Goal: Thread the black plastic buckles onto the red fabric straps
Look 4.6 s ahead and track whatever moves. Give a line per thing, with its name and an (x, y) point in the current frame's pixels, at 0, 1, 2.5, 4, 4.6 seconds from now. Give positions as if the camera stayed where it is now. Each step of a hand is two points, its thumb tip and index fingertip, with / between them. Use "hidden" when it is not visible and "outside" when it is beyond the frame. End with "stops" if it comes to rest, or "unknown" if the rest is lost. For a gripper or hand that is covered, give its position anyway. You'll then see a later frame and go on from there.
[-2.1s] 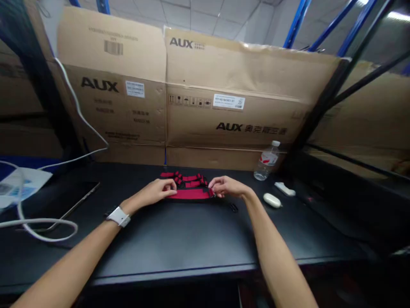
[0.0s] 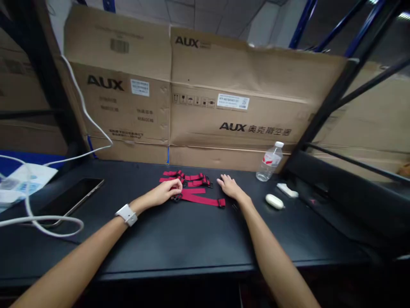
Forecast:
red fabric strap: (200, 199) (186, 187) (221, 200) (180, 185) (187, 193)
black plastic slider buckle: (221, 203) (221, 203) (221, 203) (192, 185) hidden
left hand: (183, 191)/(181, 192) (182, 182)/(181, 179) (185, 192)/(184, 189) (172, 185)/(173, 178) (187, 194)/(189, 189)
right hand: (218, 180)/(220, 176) (186, 186)/(185, 189) (184, 193)/(184, 190) (190, 191)/(188, 184) (183, 199)/(182, 191)

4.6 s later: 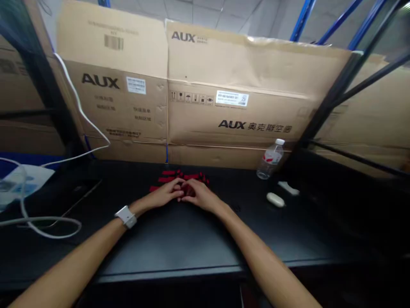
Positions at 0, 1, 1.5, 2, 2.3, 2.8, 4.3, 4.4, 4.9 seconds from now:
left hand: (186, 193)/(189, 188) (185, 195)/(185, 199) (185, 193)/(181, 196) (184, 196)/(182, 199) (185, 197)/(182, 200) (186, 198)/(187, 200) (184, 189)/(176, 192) stops
right hand: (183, 199)/(182, 190) (198, 191)/(196, 185) (188, 193)/(190, 192) (187, 196)/(187, 198) (188, 193)/(183, 189) (187, 194)/(187, 196) (183, 190)/(185, 191) (183, 193)/(184, 193) (179, 198)/(179, 185)

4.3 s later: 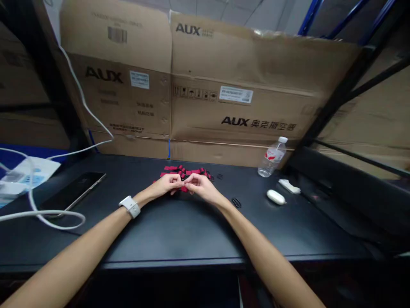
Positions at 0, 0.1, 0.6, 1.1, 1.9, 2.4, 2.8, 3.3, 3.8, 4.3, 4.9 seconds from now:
red fabric strap: (184, 187) (186, 189) (189, 183) (190, 179) (181, 178) (175, 181) (169, 181) (165, 182) stops
red fabric strap: (157, 183) (157, 183) (157, 183) (157, 183) (157, 183) (157, 183) (157, 183) (157, 183) (177, 192) (157, 185) (176, 189)
black plastic slider buckle: hidden hidden hidden (193, 179) (185, 177) (182, 180) (177, 183) (178, 184) (178, 184) hidden hidden
black plastic slider buckle: (236, 203) (236, 203) (236, 203) (236, 203) (236, 203) (236, 203) (236, 203) (232, 199) (229, 197) (206, 182) (201, 180)
left hand: (186, 184)/(178, 187) (187, 187)/(178, 189) (187, 181)/(180, 186) (186, 178)/(182, 184) (176, 175)/(172, 177) (173, 179)/(173, 178) (166, 177)/(165, 179) (168, 179)/(163, 180) (150, 194)/(157, 190) (142, 166)/(142, 171) (195, 202)/(194, 201)
right hand: (185, 185)/(186, 186) (184, 188)/(186, 188) (181, 193)/(181, 180) (184, 186)/(185, 176) (190, 182)/(188, 175) (185, 187)/(184, 178) (184, 189)/(183, 185) (212, 186)/(213, 186) (229, 203)/(228, 198) (203, 186)/(204, 185) (199, 179)/(199, 180)

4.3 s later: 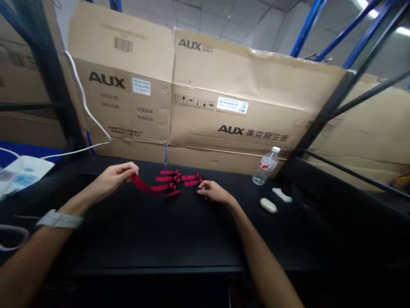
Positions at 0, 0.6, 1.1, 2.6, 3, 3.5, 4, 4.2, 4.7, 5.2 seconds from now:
red fabric strap: (151, 190) (172, 195) (183, 197) (182, 200) (181, 192) (186, 198) (187, 199) (187, 198) (171, 196) (206, 199)
black plastic slider buckle: (201, 188) (195, 186) (190, 185) (183, 191) (192, 190) (212, 198) stops
small black plastic loop buckle: (214, 183) (214, 183) (214, 183) (214, 183) (214, 183) (214, 184) (214, 184) (212, 184) (180, 188) (178, 190)
left hand: (138, 170)/(137, 175) (189, 208)/(188, 207) (185, 194)/(185, 200) (184, 195)/(188, 190) (180, 193)/(180, 192) (172, 197)/(168, 199) (173, 195)/(169, 197) (172, 194)/(171, 196) (176, 190)/(177, 193) (177, 192)/(176, 193)
right hand: (197, 192)/(199, 191) (194, 184)/(194, 185) (191, 186)/(190, 184) (186, 199)/(187, 194) (193, 193)/(194, 189) (213, 183)/(214, 183) (213, 182)/(215, 182) (211, 184)/(215, 183) (181, 195)/(183, 188) (179, 200)/(179, 194)

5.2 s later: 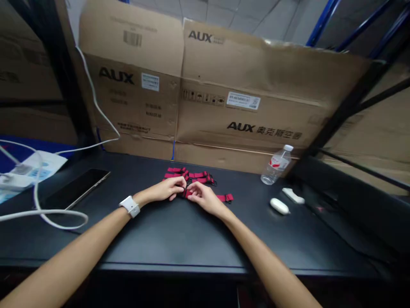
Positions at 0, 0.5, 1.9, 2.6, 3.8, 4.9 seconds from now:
red fabric strap: (220, 198) (219, 195) (188, 199) (185, 188) (198, 192) (194, 190)
left hand: (186, 189)/(185, 190) (187, 193)/(187, 189) (191, 198)/(188, 193) (187, 185)/(187, 182) (191, 196)/(193, 196) (191, 194)/(187, 195)
right hand: (188, 197)/(188, 191) (189, 195)/(189, 190) (187, 200)/(187, 192) (188, 196)/(186, 186) (207, 187)/(205, 186) (196, 189)/(196, 188)

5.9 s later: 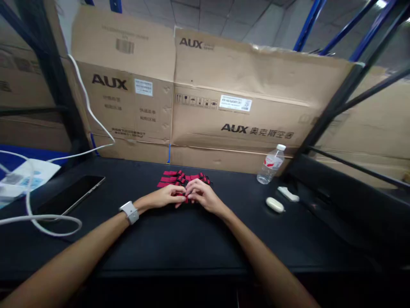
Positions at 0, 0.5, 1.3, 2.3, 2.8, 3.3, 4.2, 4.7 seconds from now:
red fabric strap: (188, 197) (190, 191) (188, 198) (191, 188) (188, 183) (194, 188) (198, 186) (198, 186)
black plastic slider buckle: hidden hidden hidden (193, 188) (193, 183) (205, 188) (207, 186) (207, 186)
left hand: (187, 199)/(188, 201) (187, 193)/(182, 197) (190, 197)/(181, 198) (189, 187)/(186, 193) (184, 181)/(180, 185) (184, 188)/(180, 190) (180, 208)/(186, 198) (176, 222)/(186, 197)
right hand: (188, 196)/(187, 197) (193, 185)/(194, 184) (186, 195)/(186, 193) (188, 196)/(188, 184) (193, 191)/(193, 181) (205, 195)/(205, 187) (188, 207)/(187, 198) (188, 233)/(185, 203)

